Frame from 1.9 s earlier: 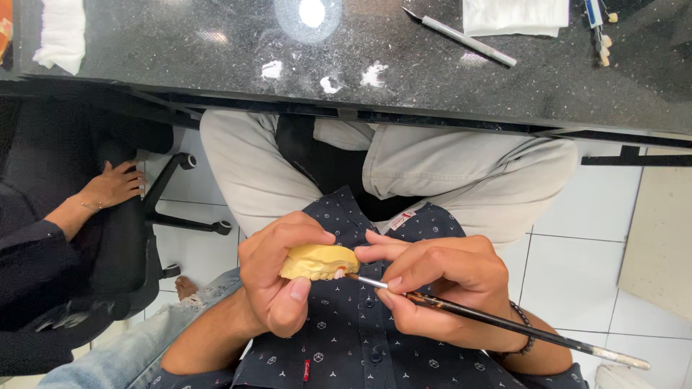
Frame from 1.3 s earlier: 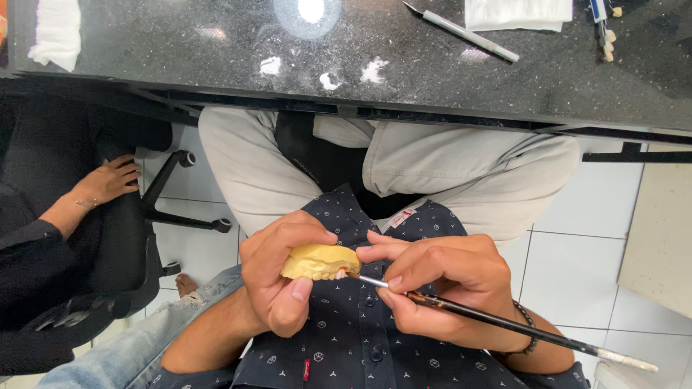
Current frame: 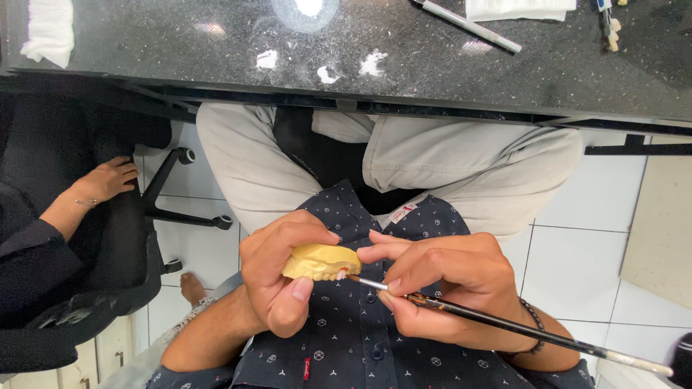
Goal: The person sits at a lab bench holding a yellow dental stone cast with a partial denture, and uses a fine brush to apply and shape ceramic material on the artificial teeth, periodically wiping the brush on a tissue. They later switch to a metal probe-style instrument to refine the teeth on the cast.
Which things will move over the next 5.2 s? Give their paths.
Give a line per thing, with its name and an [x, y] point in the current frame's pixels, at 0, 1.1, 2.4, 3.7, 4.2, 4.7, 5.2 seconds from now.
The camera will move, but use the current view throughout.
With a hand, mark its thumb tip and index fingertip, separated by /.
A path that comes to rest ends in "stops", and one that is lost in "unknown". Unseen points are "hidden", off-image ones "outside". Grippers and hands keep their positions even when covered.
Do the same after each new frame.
yellow dental stone cast: [321, 263] [323, 263] [328, 263] [330, 265] [343, 260] [347, 259] [348, 258]
fine black-handled brush: [508, 325] [511, 323] [518, 327] [518, 325] [528, 316] [521, 314] [518, 310]
left hand: [312, 277]/[326, 234] [313, 278]/[329, 235] [315, 279]/[333, 236] [317, 281]/[334, 235] [316, 257]/[350, 241] [323, 244]/[355, 238] [324, 249]/[354, 237]
right hand: [386, 296]/[404, 292] [389, 295]/[409, 291] [392, 299]/[413, 293] [393, 294]/[412, 290] [410, 298]/[426, 291] [403, 294]/[420, 293] [401, 291]/[420, 290]

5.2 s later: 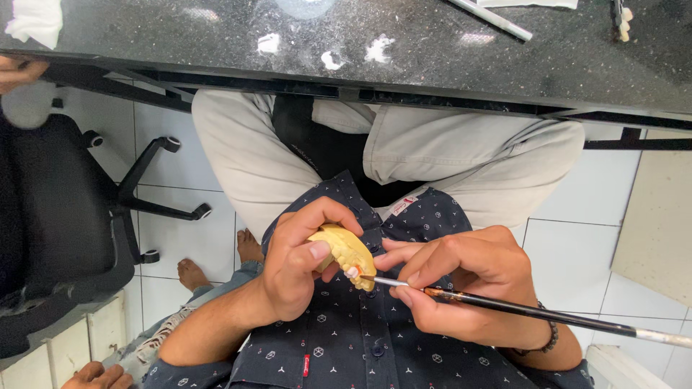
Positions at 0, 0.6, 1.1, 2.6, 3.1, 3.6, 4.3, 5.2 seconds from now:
yellow dental stone cast: [347, 254] [348, 256] [347, 255] [349, 257] [349, 256] [350, 256] [346, 268] [342, 200]
fine black-handled brush: [526, 310] [525, 310] [523, 308] [525, 310] [523, 311] [521, 311] [533, 306] [554, 243]
left hand: [322, 244]/[353, 232] [322, 253]/[352, 234] [324, 253]/[353, 234] [326, 255]/[353, 236] [326, 255]/[353, 236] [326, 257]/[353, 237] [321, 248]/[357, 250] [305, 205]/[345, 166]
right hand: [403, 289]/[423, 288] [400, 290]/[422, 289] [401, 290]/[421, 289] [403, 294]/[420, 291] [402, 291]/[422, 290] [402, 290]/[422, 290] [426, 281]/[442, 280] [493, 203]/[496, 202]

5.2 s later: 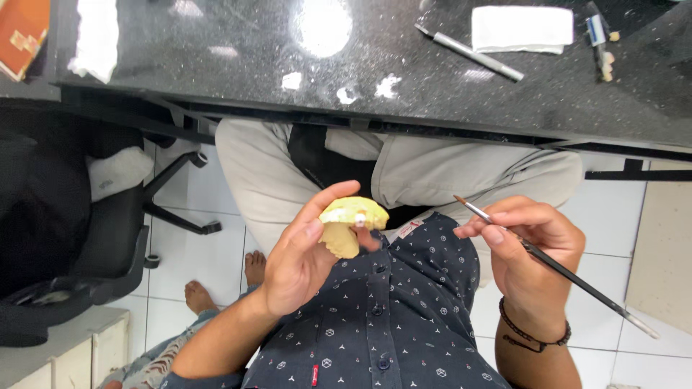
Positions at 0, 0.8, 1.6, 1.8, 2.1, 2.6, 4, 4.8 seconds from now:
yellow dental stone cast: [350, 220] [371, 221] [327, 200] [317, 194] [296, 198] [265, 205] [390, 240] [289, 222]
fine black-handled brush: [551, 264] [545, 236] [371, 98] [314, 53] outside outside [525, 212] outside
clear drinking glass of water: hidden outside outside outside outside outside [125, 7] [125, 7]
left hand: [316, 224]/[353, 189] [377, 263]/[363, 192] [343, 237]/[317, 173] [333, 231]/[305, 169] [316, 234]/[281, 175] [287, 238]/[245, 181] [369, 269]/[391, 203] [330, 243]/[266, 185]
right hand: [492, 226]/[495, 224] [494, 200]/[494, 192] unknown

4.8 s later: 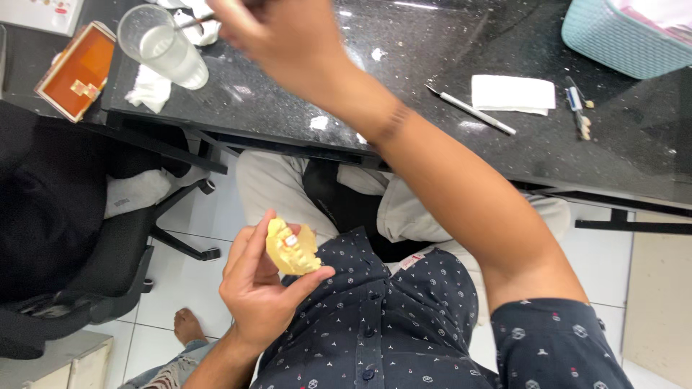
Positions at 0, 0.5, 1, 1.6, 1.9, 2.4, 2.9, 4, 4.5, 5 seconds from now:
yellow dental stone cast: [292, 246] [271, 233] [280, 243] [313, 250] [351, 262] [369, 277] [370, 279] [374, 281] [376, 281] [382, 302]
fine black-handled brush: [222, 14] [385, 131] [485, 202] [550, 164] [572, 271] [496, 345] [472, 365] [462, 370] [465, 372] [533, 359]
left hand: [329, 270]/[274, 210] [309, 258]/[251, 197] [318, 262]/[261, 205] [345, 274]/[300, 211] [380, 286]/[338, 227] [394, 294]/[351, 257] [395, 294]/[354, 262] [393, 296]/[364, 257] [396, 297]/[366, 260] [381, 324]/[400, 262]

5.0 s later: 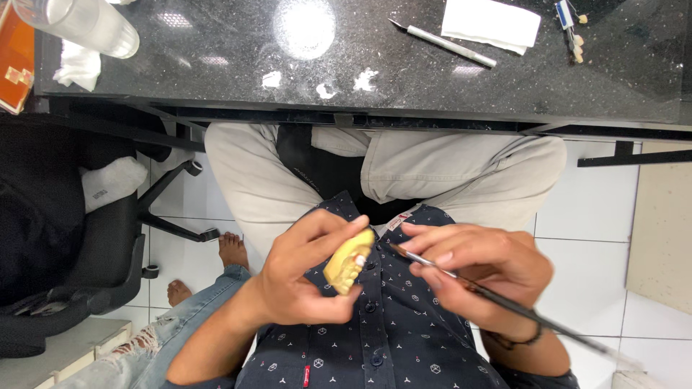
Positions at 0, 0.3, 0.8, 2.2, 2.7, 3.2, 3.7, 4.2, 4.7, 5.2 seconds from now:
yellow dental stone cast: [348, 261] [352, 265] [352, 269] [350, 235] [356, 235] [359, 238] [368, 234] [371, 234] [352, 228] [345, 220]
fine black-handled brush: [506, 304] [515, 321] [470, 338] [450, 334] [448, 331] [460, 334] [475, 332] [479, 328] [460, 317] [531, 228]
left hand: [352, 284]/[361, 217] [328, 295]/[370, 223] [332, 291]/[361, 235] [372, 249]/[341, 230] [374, 250]/[348, 230] [378, 252]/[351, 231] [382, 246]/[360, 227] [384, 248]/[364, 225] [369, 244]/[344, 220] [367, 236]/[334, 209]
right hand: [423, 273]/[441, 257] [429, 291]/[436, 280] [403, 298]/[421, 297] [381, 290]/[403, 284] [387, 288]/[410, 282] [393, 288]/[417, 285] [402, 284]/[425, 279] [405, 280]/[426, 274] [385, 271]/[405, 264] [541, 172]/[510, 165]

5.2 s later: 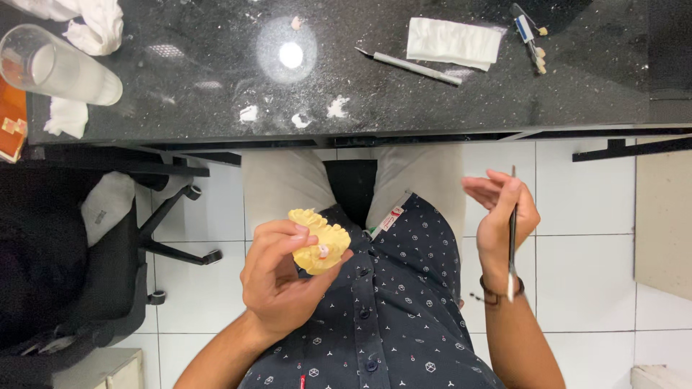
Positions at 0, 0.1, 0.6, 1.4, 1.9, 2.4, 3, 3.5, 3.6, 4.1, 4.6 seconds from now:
yellow dental stone cast: [321, 242] [322, 234] [334, 110] [375, 158] [423, 184] [429, 184] [409, 156] [410, 138] [409, 136] [410, 133] [412, 151]
fine black-handled brush: [511, 232] [506, 214] [519, 210] [538, 206] [582, 230] [558, 230] [550, 173] [533, 167] [529, 166] [538, 167] [559, 154]
left hand: [346, 254]/[307, 234] [346, 246]/[305, 226] [364, 144]/[308, 84] [402, 177]/[364, 135] [441, 208]/[409, 161] [446, 212]/[415, 160] [426, 180]/[392, 132] [428, 166]/[397, 116] [428, 163]/[396, 114] [430, 162]/[398, 108] [395, 157]/[426, 133]
right hand: [515, 177]/[487, 171] [511, 176]/[490, 180] [417, 217]/[405, 236] [534, 163]/[507, 180] [581, 170]/[529, 160] [490, 207]/[495, 191] [487, 155]/[494, 140] [466, 154]/[470, 136] [462, 152]/[469, 134] [466, 154]/[484, 135] [482, 150]/[495, 129]

